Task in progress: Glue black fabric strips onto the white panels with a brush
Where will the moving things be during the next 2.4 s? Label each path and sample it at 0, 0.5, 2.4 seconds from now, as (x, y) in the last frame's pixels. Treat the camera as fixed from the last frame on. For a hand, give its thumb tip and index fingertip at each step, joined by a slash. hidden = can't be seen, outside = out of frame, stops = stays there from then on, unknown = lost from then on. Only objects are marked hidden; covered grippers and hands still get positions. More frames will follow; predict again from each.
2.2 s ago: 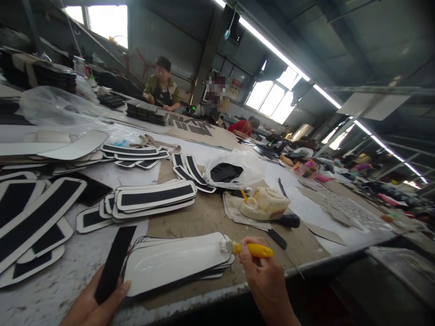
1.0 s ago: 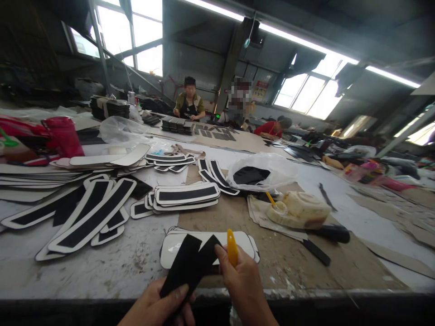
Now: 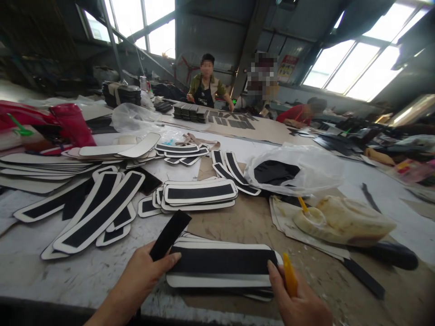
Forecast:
bunch of black fabric strips: (167, 239) (170, 240) (162, 247)
right hand: (271, 265)/(275, 268) (270, 267)/(273, 271) (287, 272)/(279, 270)

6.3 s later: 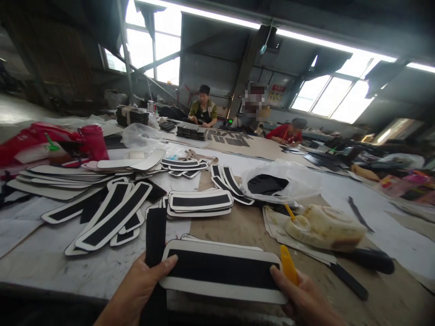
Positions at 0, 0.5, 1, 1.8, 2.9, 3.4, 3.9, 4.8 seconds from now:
yellow-handled glue brush: (290, 273) (290, 280) (280, 270) (256, 223) (260, 222) (266, 234) (266, 257) (229, 252)
bunch of black fabric strips: (156, 258) (154, 251) (153, 246) (145, 230) hidden hidden hidden (167, 241)
black fabric strip: (223, 271) (207, 256) (207, 246) (203, 223) (197, 229) stops
white rounded panel: (223, 273) (207, 259) (207, 248) (203, 225) (197, 229) stops
right hand: (270, 267)/(273, 287) (273, 244)/(271, 262) (257, 237)/(265, 251) (238, 212)/(248, 225) (259, 191)/(252, 204) (261, 213)/(253, 235) (269, 229)/(255, 249) (231, 240)/(229, 248)

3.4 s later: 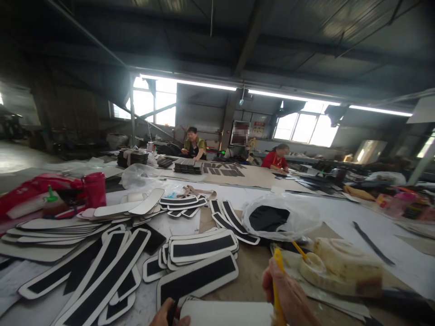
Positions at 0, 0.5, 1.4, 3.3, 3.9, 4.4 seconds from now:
yellow-handled glue brush: (279, 285) (284, 318) (243, 316) (310, 313) (218, 311) (253, 308)
bunch of black fabric strips: hidden hidden (169, 307) (170, 301) (166, 320) (166, 313)
right hand: (268, 258)/(265, 288) (279, 278)/(271, 307) (243, 297)/(242, 309) (299, 301)/(301, 307) (221, 295)/(222, 305) (249, 296)/(250, 304)

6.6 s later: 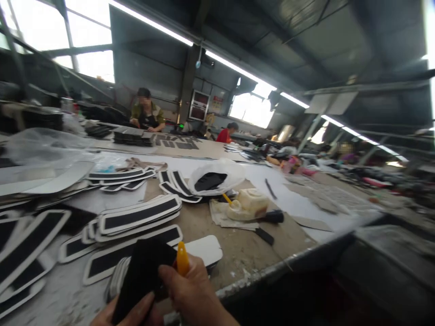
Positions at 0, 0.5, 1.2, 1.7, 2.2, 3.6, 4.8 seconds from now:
yellow-handled glue brush: (182, 267) (191, 258) (200, 248) (146, 251) (142, 256) (140, 262) (205, 236)
bunch of black fabric strips: hidden hidden (89, 280) (98, 285) (119, 325) (127, 323) (137, 321)
black fabric strip: (162, 264) (178, 268) (198, 272) (161, 266) (160, 269) (162, 274) (172, 262)

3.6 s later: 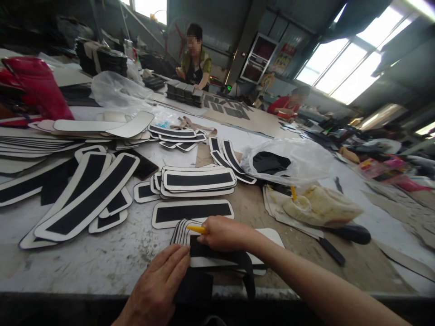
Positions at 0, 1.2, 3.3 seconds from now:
yellow-handled glue brush: (199, 230) (276, 234) (346, 252)
bunch of black fabric strips: (194, 290) (199, 288) (149, 243)
black fabric strip: (223, 254) (230, 245) (250, 239)
white rounded panel: (232, 251) (232, 251) (252, 244)
left hand: (163, 276)/(191, 257) (169, 269)/(198, 253) (168, 235)/(169, 229)
right hand: (200, 241)/(206, 239) (270, 244)/(277, 253) (316, 233)/(318, 242)

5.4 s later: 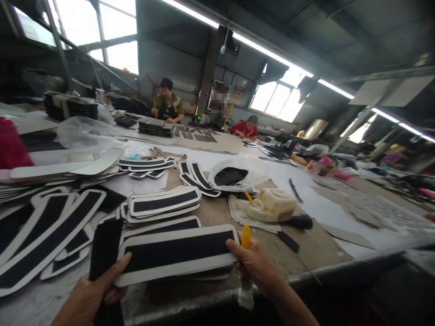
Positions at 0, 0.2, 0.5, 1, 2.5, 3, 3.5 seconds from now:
yellow-handled glue brush: (246, 258) (243, 254) (234, 233) (230, 194) (205, 243) (194, 250) (187, 247)
bunch of black fabric strips: (106, 263) (108, 252) (109, 240) (96, 229) (132, 264) (126, 266) (128, 265)
black fabric strip: (180, 251) (177, 250) (178, 240) (155, 189) stops
white rounded panel: (180, 254) (176, 254) (178, 242) (155, 190) stops
right hand: (229, 238)/(231, 248) (225, 236)/(226, 246) (216, 219)/(220, 232) (218, 186)/(220, 198) (211, 225)/(206, 240) (187, 250)/(194, 247) (187, 243)/(188, 243)

